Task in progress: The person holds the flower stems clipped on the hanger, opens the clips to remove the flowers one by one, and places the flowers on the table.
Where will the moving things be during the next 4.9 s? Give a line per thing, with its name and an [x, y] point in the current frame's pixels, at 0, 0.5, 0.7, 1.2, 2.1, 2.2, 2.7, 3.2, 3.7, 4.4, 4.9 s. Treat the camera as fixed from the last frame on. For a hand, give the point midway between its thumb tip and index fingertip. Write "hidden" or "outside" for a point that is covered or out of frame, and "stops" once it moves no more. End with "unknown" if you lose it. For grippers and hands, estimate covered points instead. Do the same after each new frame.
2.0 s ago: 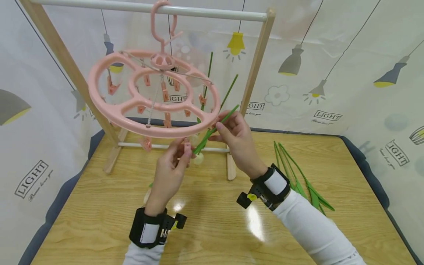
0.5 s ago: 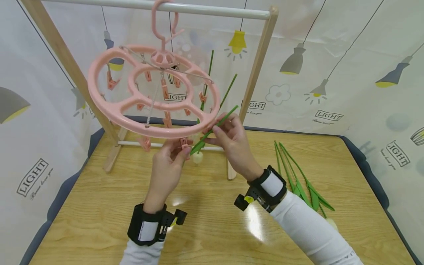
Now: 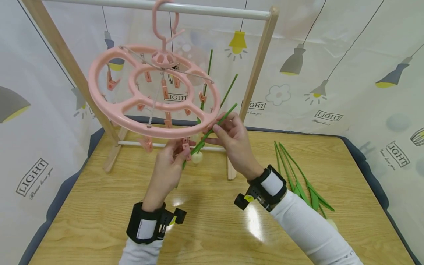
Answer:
pink tulip: [196, 149] [196, 149] [196, 149] [201, 144] [243, 146] [249, 145] [273, 139] [298, 135] [321, 141] [342, 153] [320, 129]
left hand: [191, 142] [188, 142] [188, 142] [187, 142] [183, 141] stops
right hand: [215, 124] [215, 123] [214, 123] [221, 120] [261, 107] [266, 105] [288, 95] [308, 90] [324, 100] [325, 118] [320, 136]

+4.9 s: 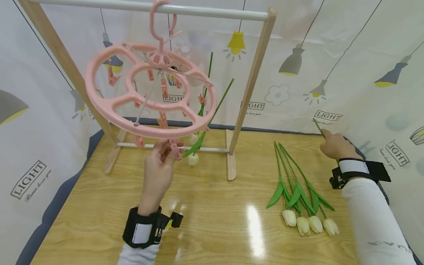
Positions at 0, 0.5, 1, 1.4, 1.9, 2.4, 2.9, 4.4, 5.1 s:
pink round clip hanger: [156, 89] [155, 89] [156, 89] [156, 89] [156, 89] [156, 90] [161, 92] stops
pink tulip: [320, 129] [309, 136] [300, 146] [294, 151] [293, 152] [292, 154] [317, 187] stops
white tulip: [214, 117] [214, 117] [214, 117] [214, 117] [214, 117] [214, 117] [214, 117] [219, 123] [216, 129]
left hand: [181, 142] [180, 142] [180, 142] [179, 142] [179, 141] [179, 140] [177, 141] [175, 142] [171, 139]
right hand: [320, 136] [309, 145] [300, 152] [294, 159] [294, 160] [294, 159] [289, 149] [216, 120] [207, 134]

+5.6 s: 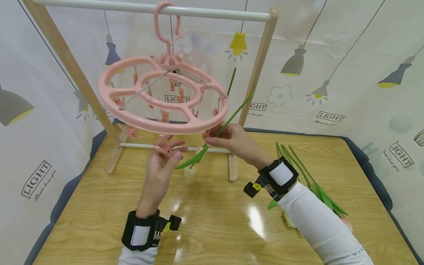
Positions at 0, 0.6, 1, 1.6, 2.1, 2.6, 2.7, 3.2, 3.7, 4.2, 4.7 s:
white tulip: [217, 135] [209, 144] [203, 145] [201, 146] [196, 152] stops
left hand: [180, 142] [189, 146] stops
right hand: [207, 138] [198, 144] [192, 145] [192, 146] [206, 140] [225, 127] [227, 126] [225, 125] [222, 126] [221, 125] [218, 127]

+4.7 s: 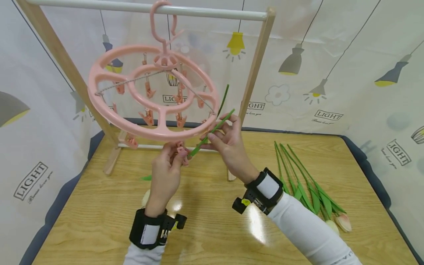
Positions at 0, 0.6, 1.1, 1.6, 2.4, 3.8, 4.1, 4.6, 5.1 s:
white tulip: [193, 152] [197, 154] [220, 149] [243, 144] [281, 135] [330, 151] [339, 153] [330, 130] [316, 141]
left hand: [188, 147] [186, 150] [184, 146] [179, 144] [177, 145] stops
right hand: [215, 126] [222, 123] [240, 114] [258, 105] [291, 93] [322, 110] [328, 112] [325, 127] [314, 142]

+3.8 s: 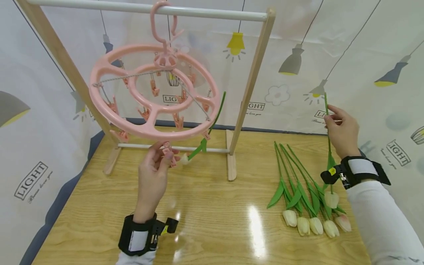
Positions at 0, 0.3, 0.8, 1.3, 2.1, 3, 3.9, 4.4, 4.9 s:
white tulip: [330, 151] [338, 153] [329, 130] [316, 142] [299, 158] [297, 160] [308, 171] [317, 181] [317, 181]
white tulip: [210, 130] [210, 130] [210, 130] [210, 130] [210, 130] [210, 130] [210, 130] [210, 130] [220, 130]
left hand: [174, 145] [174, 145] [175, 145] [174, 145] [174, 146] [176, 146] [184, 145] stops
right hand: [322, 110] [328, 113] [325, 127] [314, 142] [296, 156] [297, 161] [263, 142] [226, 127] [213, 128]

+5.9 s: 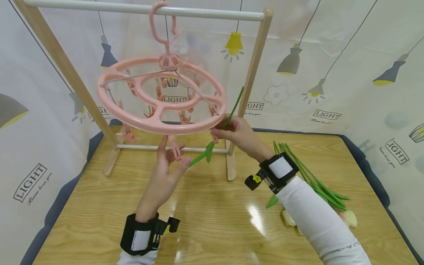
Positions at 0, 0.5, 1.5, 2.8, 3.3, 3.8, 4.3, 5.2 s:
white tulip: [220, 130] [216, 135] [203, 142] [194, 153] stops
left hand: [180, 144] [184, 146] [188, 148] [191, 151] [189, 151] [192, 148] stops
right hand: [213, 130] [205, 136] [190, 142] [208, 134] [220, 124] stops

